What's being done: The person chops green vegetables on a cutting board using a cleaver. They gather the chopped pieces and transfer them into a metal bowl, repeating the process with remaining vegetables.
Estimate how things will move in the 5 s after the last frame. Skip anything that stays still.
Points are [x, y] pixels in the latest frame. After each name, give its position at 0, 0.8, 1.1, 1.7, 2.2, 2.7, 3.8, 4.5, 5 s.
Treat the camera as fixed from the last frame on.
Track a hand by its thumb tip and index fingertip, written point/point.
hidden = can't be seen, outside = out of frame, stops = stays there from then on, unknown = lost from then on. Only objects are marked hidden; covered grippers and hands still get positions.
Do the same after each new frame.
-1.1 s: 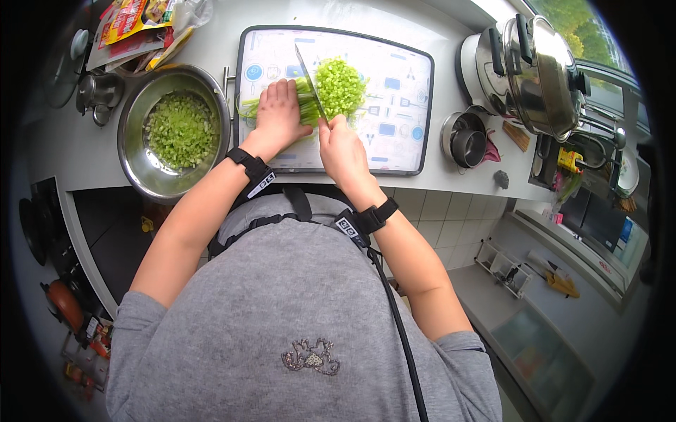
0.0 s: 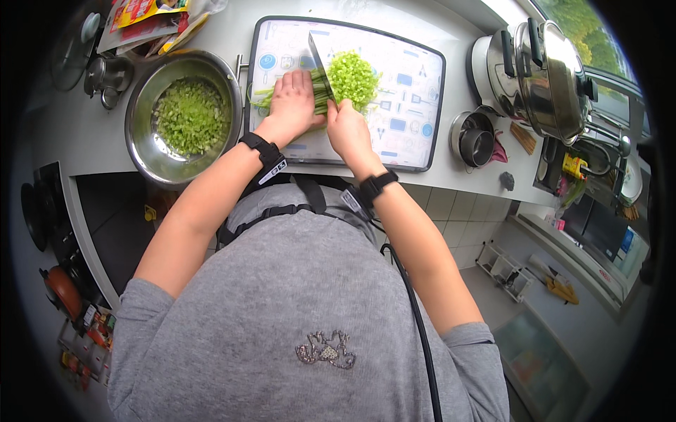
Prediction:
steel cleaver: [322, 72] [325, 74] [341, 68] [322, 75] [327, 77] [327, 75] [338, 70] [320, 67] [323, 76]
right hand: [330, 102]/[339, 114] [332, 105]/[341, 116] [346, 99]/[345, 116] [330, 105]/[341, 119] [340, 110]/[346, 123] [336, 107]/[343, 118] [349, 91]/[345, 106] [331, 91]/[338, 107] [335, 104]/[343, 122]

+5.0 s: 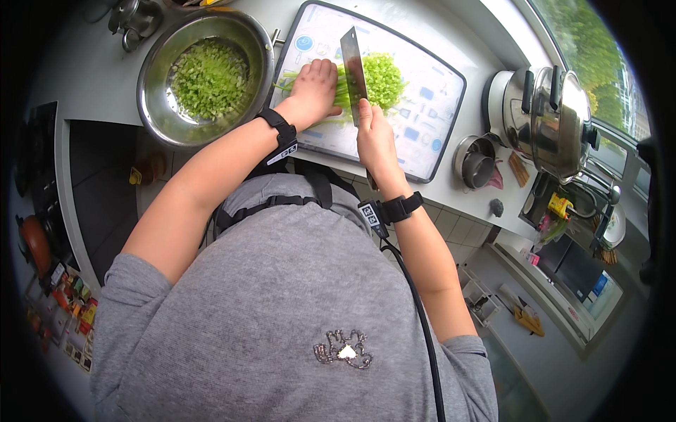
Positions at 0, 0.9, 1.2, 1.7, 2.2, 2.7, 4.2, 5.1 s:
steel cleaver: [355, 71] [352, 68] [344, 60] [354, 71] [357, 62] [351, 66] [358, 70] [350, 63]
right hand: [362, 100]/[362, 119] [360, 98]/[361, 118] [352, 88]/[357, 106] [366, 101]/[363, 123] [363, 87]/[357, 106] [357, 98]/[360, 118] [370, 97]/[361, 114] [360, 92]/[359, 109]

